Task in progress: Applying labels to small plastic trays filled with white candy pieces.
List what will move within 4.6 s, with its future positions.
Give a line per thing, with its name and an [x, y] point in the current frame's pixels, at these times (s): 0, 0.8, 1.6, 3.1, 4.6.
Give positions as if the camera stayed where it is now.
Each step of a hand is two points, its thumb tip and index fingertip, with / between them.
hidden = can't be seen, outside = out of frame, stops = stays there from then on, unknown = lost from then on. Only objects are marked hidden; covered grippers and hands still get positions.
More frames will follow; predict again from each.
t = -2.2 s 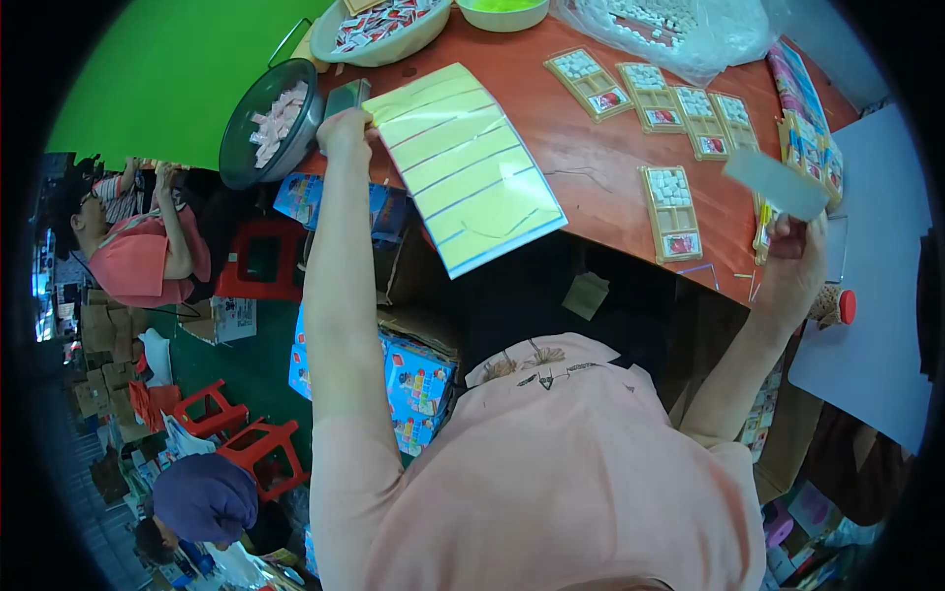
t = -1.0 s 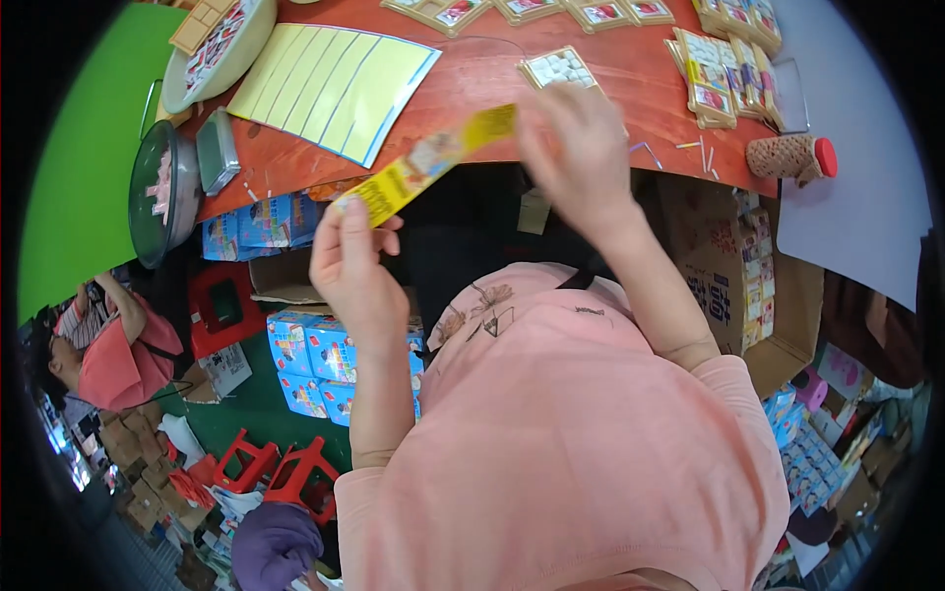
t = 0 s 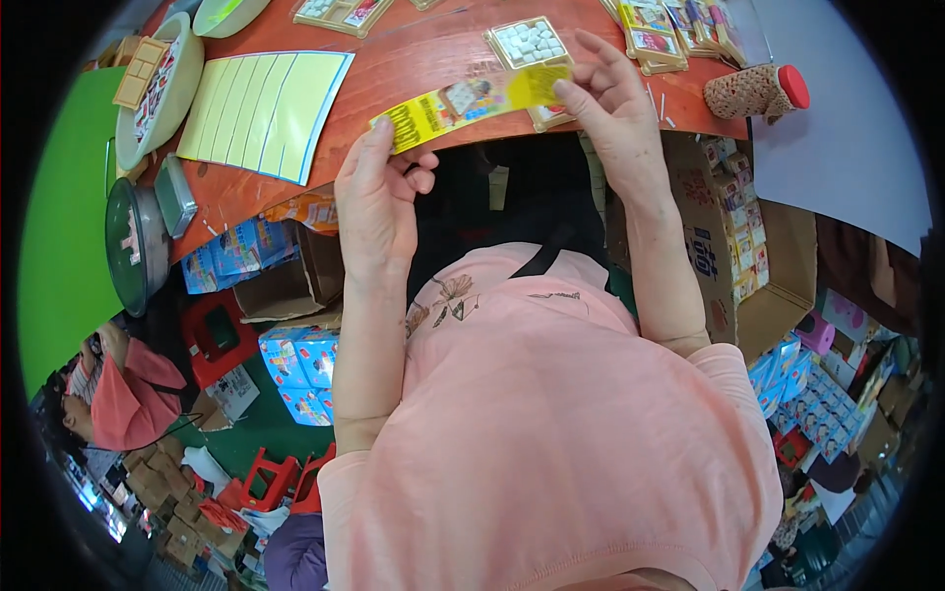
yellow label strip: [470, 102] [543, 75] [514, 119] [497, 180] [477, 180]
plastic tray of white candy: [536, 68] [536, 68] [510, 118] [489, 158] [457, 150]
left hand: [381, 121]/[403, 121] [497, 89]/[495, 101] [473, 144]/[471, 154] [476, 203]/[442, 191] [455, 204]/[421, 201]
right hand: [560, 79]/[565, 39] [613, 65]/[598, 60] [583, 103]/[553, 90] [515, 155]/[487, 135] [499, 180]/[502, 147]

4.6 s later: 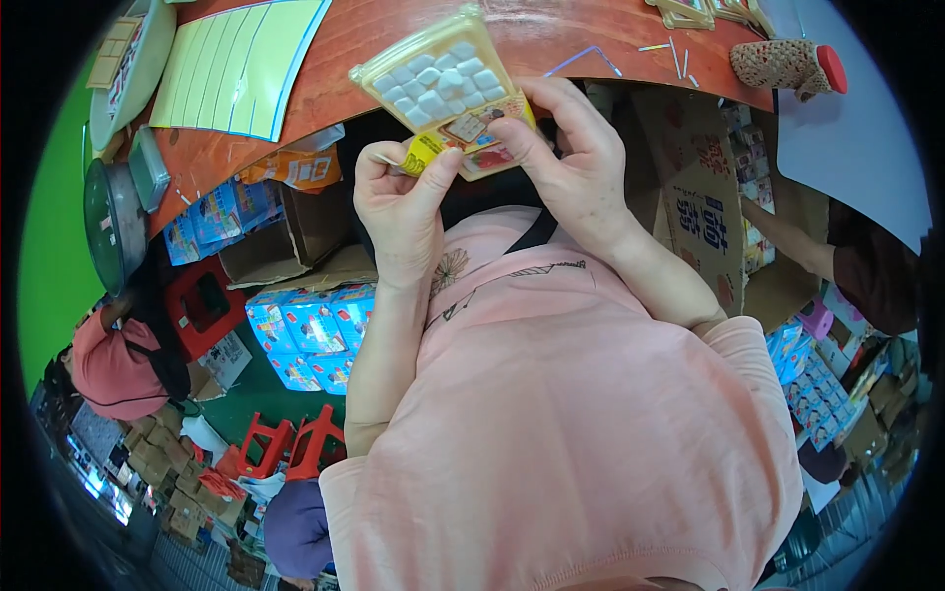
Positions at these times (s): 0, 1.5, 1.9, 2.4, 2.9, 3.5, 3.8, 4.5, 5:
yellow label strip: [472, 129] [445, 203] [459, 226] [467, 221] [445, 231] [463, 231] [470, 223] [452, 187] [511, 60]
plastic tray of white candy: [450, 96] [438, 230] [440, 250] [459, 254] [449, 257] [477, 252] [480, 249] [457, 217] [486, 43]
left hand: [446, 156]/[406, 153] [376, 193]/[394, 191] [412, 207]/[408, 194] [455, 255]/[456, 236] [388, 242]/[418, 207] [456, 248]/[454, 222] [463, 264]/[463, 231] [450, 221]/[451, 196] [481, 82]/[460, 53]
right hand: [499, 129]/[504, 91] [497, 207]/[472, 195] [497, 241]/[468, 225] [498, 239]/[475, 236] [498, 230]/[476, 221] [490, 225]/[470, 193] [496, 209]/[470, 180] [488, 181]/[482, 151] [484, 128]/[511, 45]

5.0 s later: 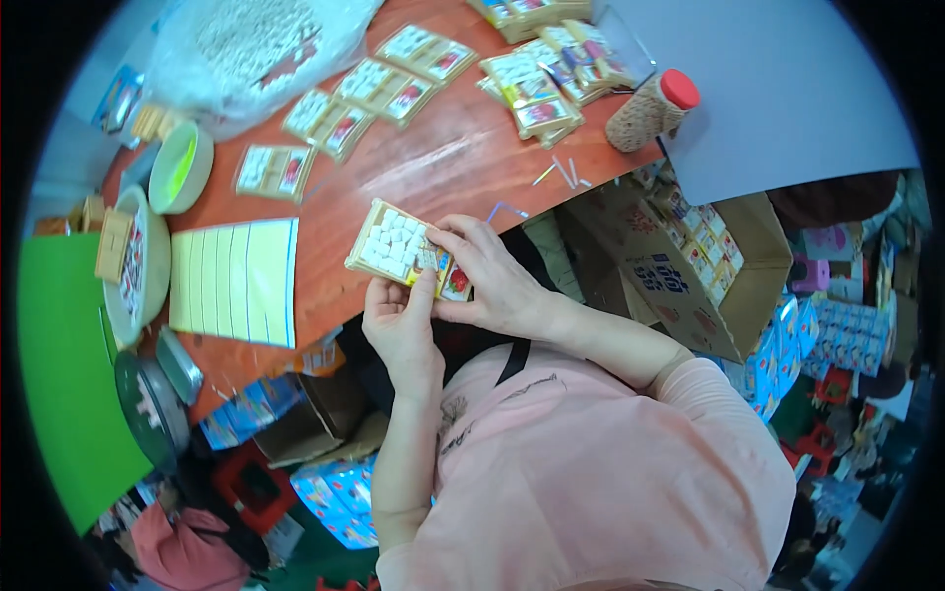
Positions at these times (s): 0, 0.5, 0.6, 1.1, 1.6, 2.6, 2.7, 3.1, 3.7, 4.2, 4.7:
pale yellow backing sheet: [236, 281] [236, 281] [236, 281] [242, 274] [254, 351] [598, 302] [600, 308] [555, 263] [562, 264] [539, 249] [539, 249]
yellow label strip: [433, 263] [522, 92] [526, 86] stops
plastic tray of white candy: [413, 254] [523, 81] [530, 72] [532, 81] stops
left hand: [425, 268]/[403, 248] [475, 209]/[456, 192] [483, 211]/[464, 196] [316, 313]/[273, 313] [245, 437]/[233, 431] [439, 311]/[432, 297] [397, 301]/[387, 284] [327, 236]/[312, 231] [336, 238]/[319, 235] [341, 232]/[322, 233] [355, 246]/[340, 243]
right hand: [440, 301]/[435, 232] [523, 115]/[539, 73] [525, 108]/[539, 66] [387, 194]/[372, 148] [316, 325]/[265, 240] [620, 303]/[618, 297] [606, 300]/[604, 294] [554, 254]/[559, 253] [557, 291]/[561, 294] [537, 277]/[542, 280] [395, 162]/[401, 160]

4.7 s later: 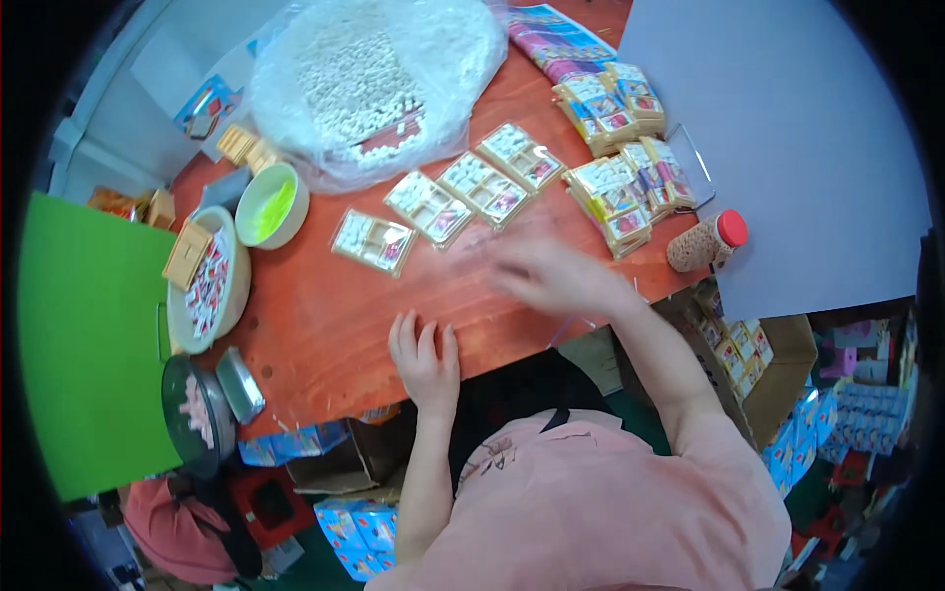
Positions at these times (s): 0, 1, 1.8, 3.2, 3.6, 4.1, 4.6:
multicolored label sheet: [561, 41] [557, 37] [456, 23] [387, 402] [418, 426] [409, 448] [434, 467]
left hand: [443, 331]/[430, 326] [455, 350]/[439, 341] [368, 270]/[378, 253] [296, 450]/[292, 444] [360, 476]/[306, 452] [362, 514]/[335, 497] [375, 526]/[369, 528]
right hand: [499, 276]/[501, 271] [546, 42]/[559, 45] outside [462, 285]/[455, 266] [507, 304]/[499, 261] [539, 368]/[511, 353] [541, 397]/[523, 390]

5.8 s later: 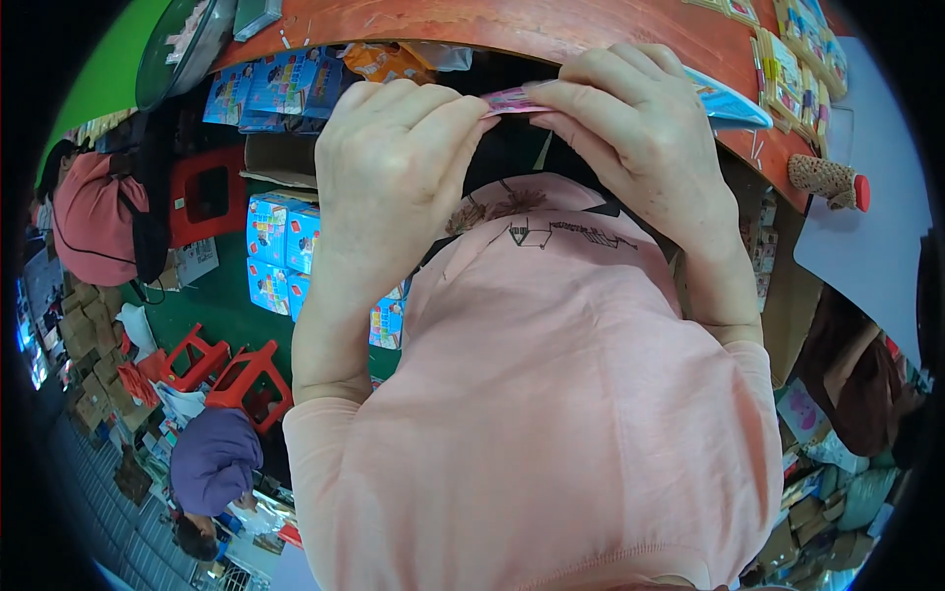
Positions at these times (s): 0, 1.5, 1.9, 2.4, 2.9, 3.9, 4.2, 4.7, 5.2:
multicolored label sheet: [509, 100] [560, 123] [563, 120] [572, 116] [570, 102] [500, 131] [451, 104] [363, 39] outside
yellow label strip: hidden hidden hidden hidden hidden hidden hidden [361, 140] [455, 46]
left hand: [491, 124]/[476, 115] [593, 63]/[585, 54] [612, 63]/[607, 55] [493, 86]/[487, 83] [408, 116]/[411, 101] [421, 157]/[428, 137] [295, 177]/[293, 160] [291, 131]/[303, 123] [383, 74]/[386, 62]
right hand: [553, 122]/[552, 96] [639, 46]/[626, 46] [640, 52]/[631, 45] [722, 54]/[717, 48] [766, 92]/[758, 77] [542, 117]/[535, 44] [610, 76]/[610, 71] outside outside

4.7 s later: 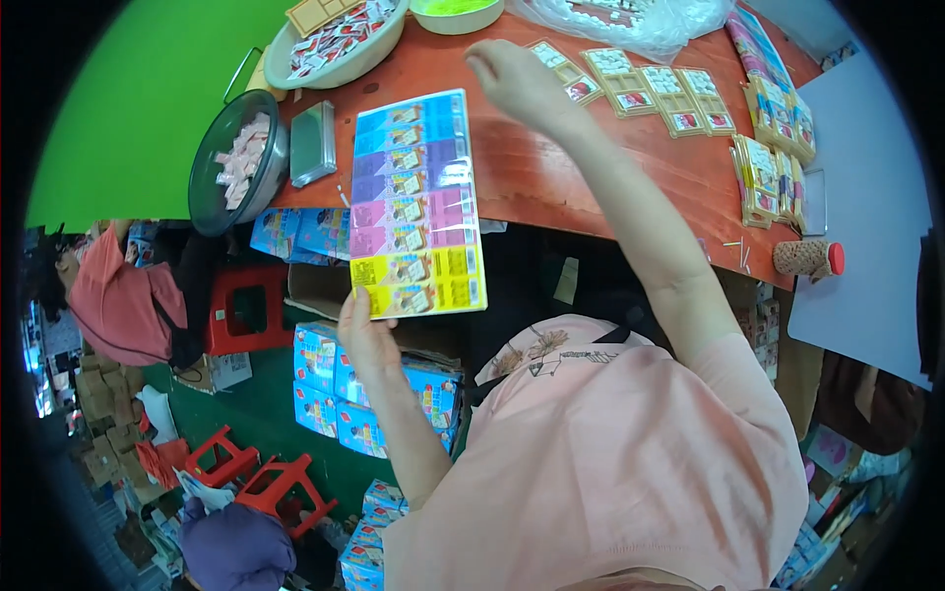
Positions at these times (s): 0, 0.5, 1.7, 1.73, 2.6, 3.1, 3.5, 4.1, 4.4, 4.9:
multicolored label sheet: [415, 204] [444, 149] [466, 178] [466, 178] [458, 156] [457, 118] [462, 126] stops
yellow label strip: [419, 298] [495, 214] [496, 199] [496, 200] [476, 188] [585, 114] [610, 134] [458, 175] [497, 193] [555, 191]
plastic tray of white candy: [565, 71] [567, 90] [570, 106] [570, 106] [570, 106] [570, 106] [570, 106] [565, 106] [599, 156] [613, 166]
left hand: [357, 287]/[366, 279] [436, 241]/[436, 226] [449, 244]/[455, 238] [449, 244]/[455, 239] [427, 241]/[408, 226] [478, 163]/[454, 147] [558, 187]/[562, 184] [404, 211]/[420, 204] [465, 212]/[464, 200] [497, 197]/[495, 176]
right hand: [478, 56]/[480, 53] [543, 101]/[552, 74] [455, 236]/[455, 228] [454, 236]/[454, 227] [483, 162]/[473, 162] [636, 99]/[611, 90] [614, 175]/[623, 165] [535, 95]/[535, 75] [569, 138]/[570, 113] [627, 169]/[621, 137]

